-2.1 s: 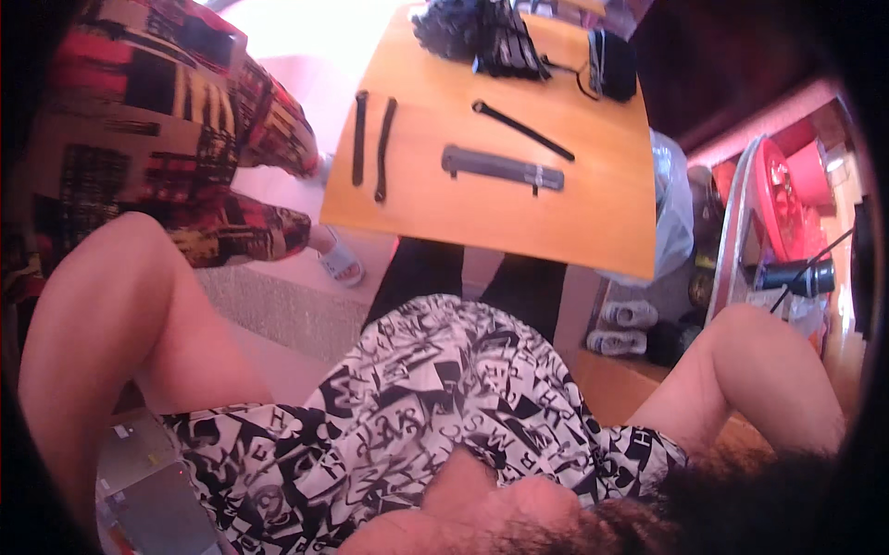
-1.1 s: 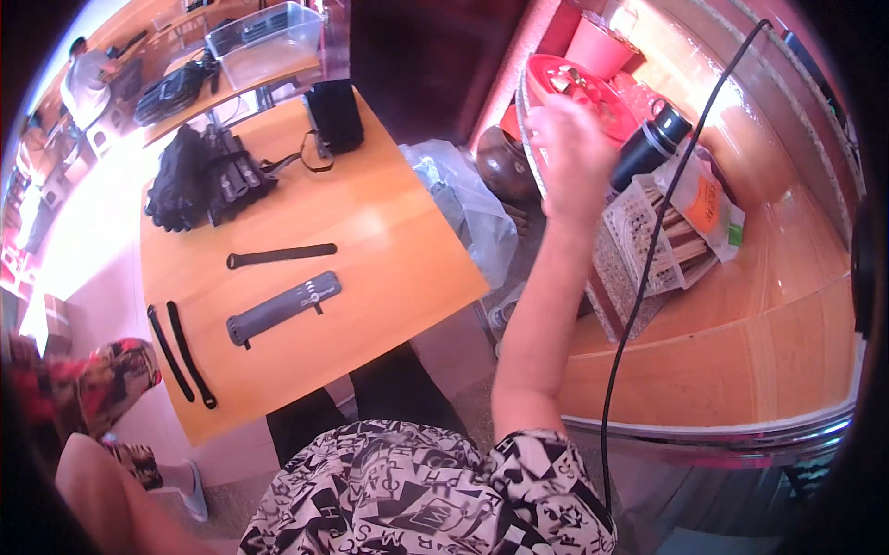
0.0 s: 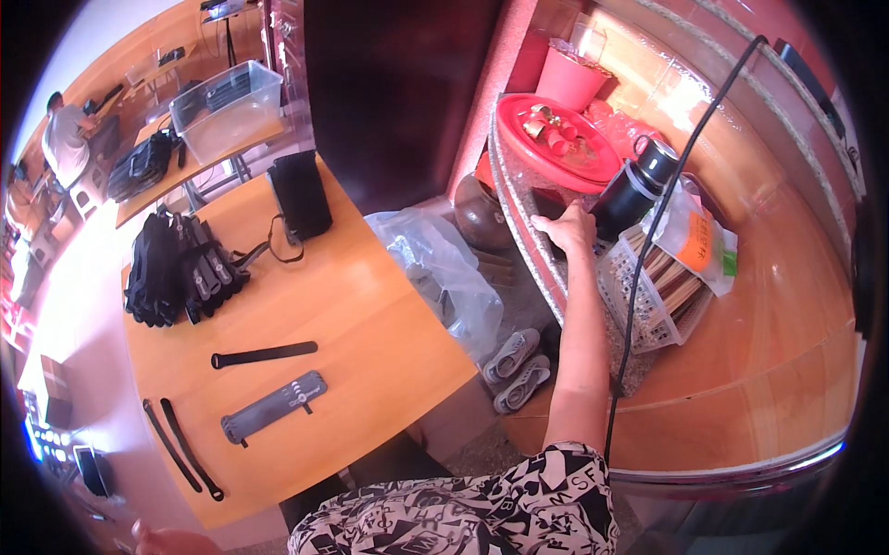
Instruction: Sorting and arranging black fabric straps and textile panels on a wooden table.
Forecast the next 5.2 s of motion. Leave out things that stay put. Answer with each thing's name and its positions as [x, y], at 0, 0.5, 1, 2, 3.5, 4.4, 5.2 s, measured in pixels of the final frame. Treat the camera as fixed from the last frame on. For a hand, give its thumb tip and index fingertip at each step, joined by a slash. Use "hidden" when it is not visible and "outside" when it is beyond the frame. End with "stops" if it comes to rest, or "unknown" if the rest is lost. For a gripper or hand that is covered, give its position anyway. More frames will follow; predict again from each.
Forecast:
black hook-and-loop strap with grey logo side: [264, 354] [264, 354] [264, 354] [260, 355] [300, 452] [284, 420] [285, 420]
left hand: [191, 517]/[175, 491] [271, 507]/[210, 450] [293, 495]/[241, 436] [244, 486]/[235, 478] [259, 474]/[254, 461] [242, 448]/[241, 446] [242, 440]/[241, 443]
right hand: [536, 223]/[577, 211] [535, 230]/[566, 221] [538, 228]/[571, 215] [320, 354]/[313, 336] [347, 422]/[345, 415] [335, 386]/[335, 383] [339, 385]/[340, 381]

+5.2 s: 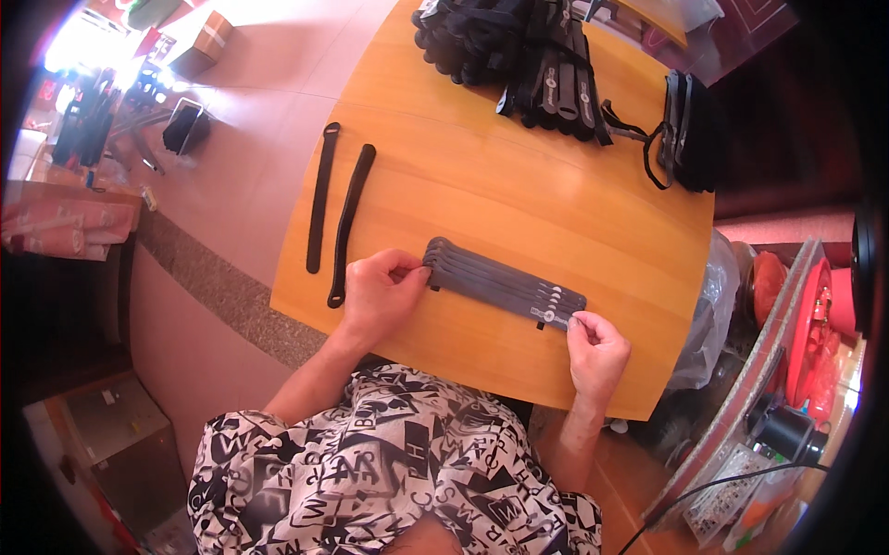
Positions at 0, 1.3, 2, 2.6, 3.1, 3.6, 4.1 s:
left hand: [424, 269]/[419, 268] [422, 269]/[417, 269] [418, 264]/[412, 267] [408, 277]/[402, 263] [435, 309]/[441, 265] [429, 308]/[434, 263] [320, 175]/[309, 167]
right hand: [574, 321]/[577, 316] [572, 320]/[574, 314] [569, 321]/[573, 314] [572, 328]/[591, 315] [500, 336]/[526, 298] [572, 321]/[572, 306] [528, 358]/[530, 345]

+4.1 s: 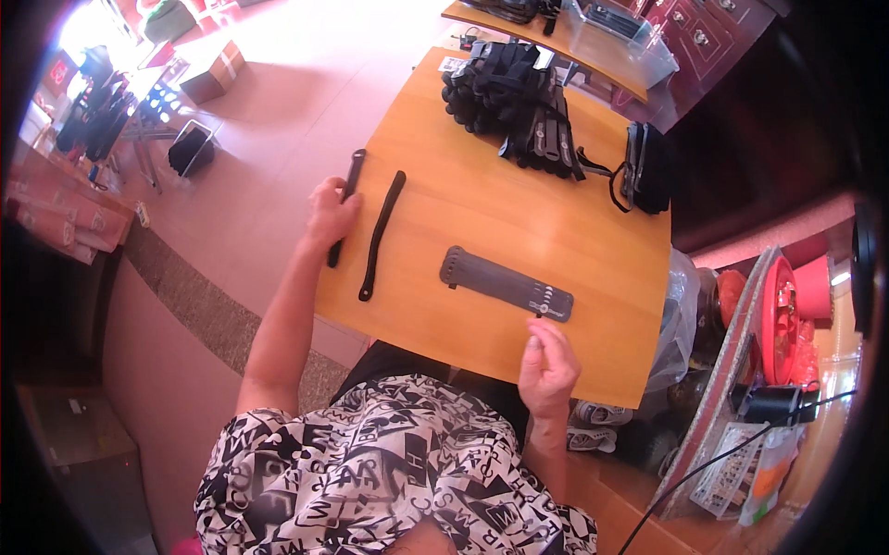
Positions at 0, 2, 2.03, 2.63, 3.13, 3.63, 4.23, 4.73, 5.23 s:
black hook-and-loop strap with grey logo side: [346, 205] [503, 308] [503, 308] [503, 305] stops
left hand: [355, 196]/[343, 188] [434, 285]/[437, 284] [435, 285]/[438, 285] [437, 283]/[432, 282] stops
right hand: [537, 338]/[537, 328] [565, 336]/[564, 332] [566, 336]/[564, 332] [567, 327]/[566, 325] [568, 327]/[567, 325] [568, 325]/[567, 324] [568, 325]/[567, 325] [566, 326]/[567, 328] [565, 322]/[574, 320]

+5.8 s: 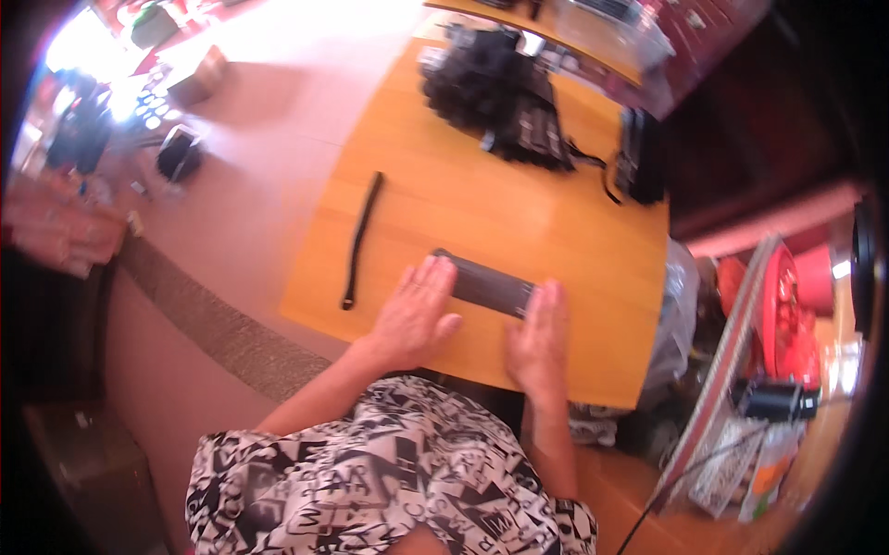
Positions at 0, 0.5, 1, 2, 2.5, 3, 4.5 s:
black hook-and-loop strap with grey logo side: [489, 294] [462, 321] stops
black hook-and-loop strap, layered: [360, 239] [353, 235] [375, 273] [455, 313] [454, 333] [461, 337] [454, 346]
left hand: [457, 319]/[444, 267] [355, 223]/[344, 213] [390, 246]/[404, 230] [445, 333]/[455, 305] [454, 346]/[457, 316] [453, 352]/[459, 330] [447, 359]/[450, 342]
right hand: [505, 325]/[535, 289] [427, 524]/[406, 514] unknown

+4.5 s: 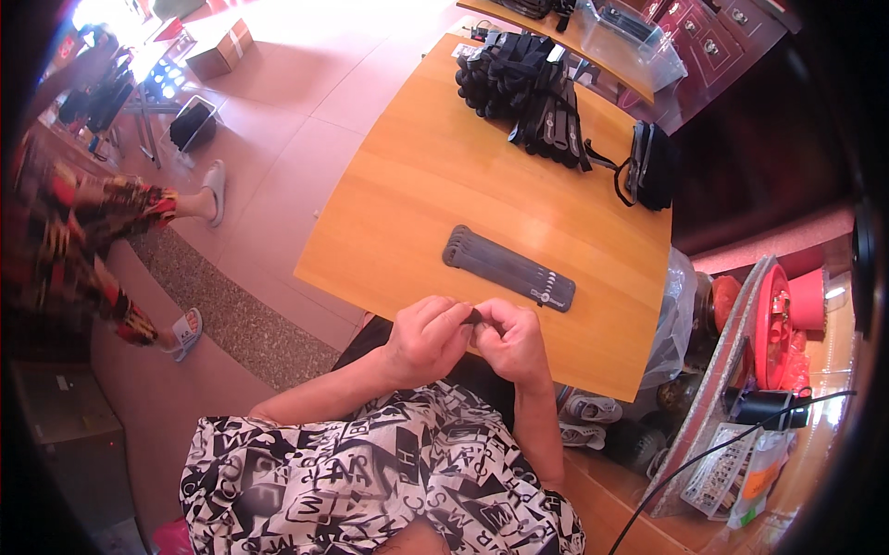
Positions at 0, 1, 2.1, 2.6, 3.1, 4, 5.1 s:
black hook-and-loop strap, layered: [471, 318] [462, 311] [246, 184] [346, 281] [438, 326] [444, 313] [426, 325]
black hook-and-loop strap: hidden hidden [628, 237] [557, 208] stops
left hand: [465, 329]/[471, 310] [455, 309]/[460, 306] [202, 197]/[214, 188] [354, 222]/[371, 214] [457, 306]/[471, 299] [466, 326]/[473, 310] [465, 340]/[477, 321]
right hand: [477, 325]/[468, 323] [467, 312]/[462, 321] [682, 306]/[667, 313] [597, 244]/[604, 268] [479, 302]/[481, 297] [490, 315]/[486, 310] [481, 329]/[466, 331]

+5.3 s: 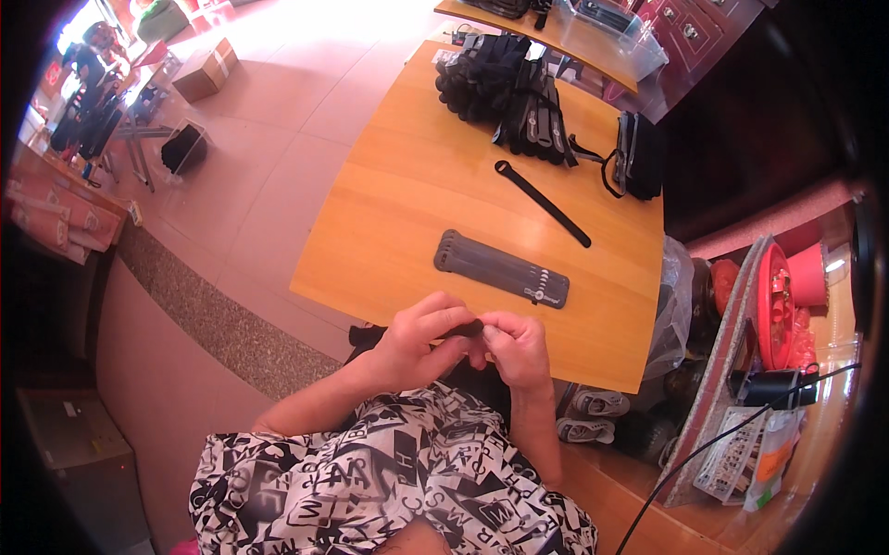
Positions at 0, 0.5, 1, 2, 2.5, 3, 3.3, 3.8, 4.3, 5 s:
black hook-and-loop strap, layered: [422, 333] [440, 331] [421, 333] [409, 324] [388, 323] [465, 327] [394, 333] [458, 317] [439, 306] [273, 274]
black hook-and-loop strap: hidden hidden hidden hidden hidden hidden hidden hidden [447, 311] [683, 288]
left hand: [464, 344]/[473, 324] [463, 340]/[471, 325] [460, 338]/[469, 322] [457, 334]/[464, 318] [457, 349]/[470, 329] [462, 330]/[465, 323] [458, 334]/[465, 326] [451, 314]/[453, 314] [426, 288]/[428, 293] [243, 219]/[244, 227]
right hand: [482, 330]/[467, 332] [481, 331]/[463, 329] [481, 329]/[464, 327] [474, 323]/[458, 324] [473, 334]/[466, 338] [474, 326]/[469, 333] [475, 327]/[469, 332] [465, 323]/[461, 329] [449, 316]/[452, 326] [688, 325]/[684, 333]

